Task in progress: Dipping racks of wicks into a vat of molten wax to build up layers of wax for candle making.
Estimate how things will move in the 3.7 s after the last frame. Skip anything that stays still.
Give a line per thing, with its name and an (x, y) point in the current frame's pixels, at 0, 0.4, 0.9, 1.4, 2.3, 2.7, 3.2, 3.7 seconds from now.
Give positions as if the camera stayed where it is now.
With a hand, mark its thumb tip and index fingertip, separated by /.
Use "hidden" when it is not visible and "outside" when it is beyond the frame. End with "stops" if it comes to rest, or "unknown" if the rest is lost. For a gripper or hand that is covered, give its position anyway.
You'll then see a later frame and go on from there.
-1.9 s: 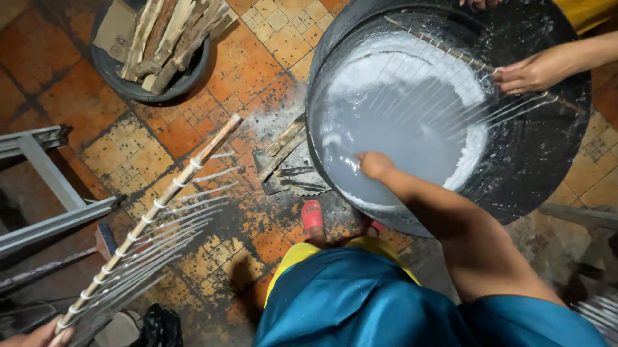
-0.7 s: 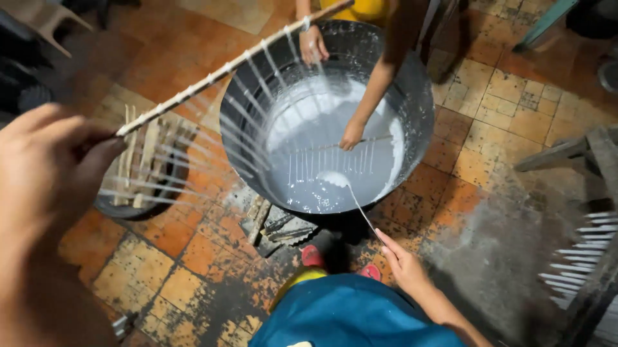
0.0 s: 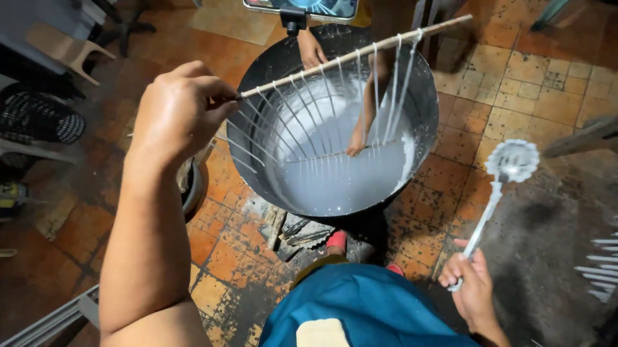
wooden rod with hanging wicks: (328, 67) (351, 89) (344, 120) (347, 148) (346, 142) (348, 147) (349, 144) (343, 117)
wax-coated metal ladle: (493, 200) (516, 201) (539, 211) (530, 222) (466, 280) (467, 277) (477, 277) (488, 266)
left hand: (236, 107)/(234, 100) (265, 117)/(263, 111) (294, 138)/(293, 135) (313, 160)/(312, 161) (324, 154)/(324, 156) (326, 158)/(325, 160) (325, 156)/(324, 157) (305, 131)/(311, 131)
right hand: (459, 255)/(456, 244) (486, 238)/(476, 227) (503, 242)/(492, 236) (495, 252)/(488, 250) (439, 298)/(434, 306) (440, 291)/(437, 298) (449, 290)/(444, 300) (459, 281)/(456, 287)

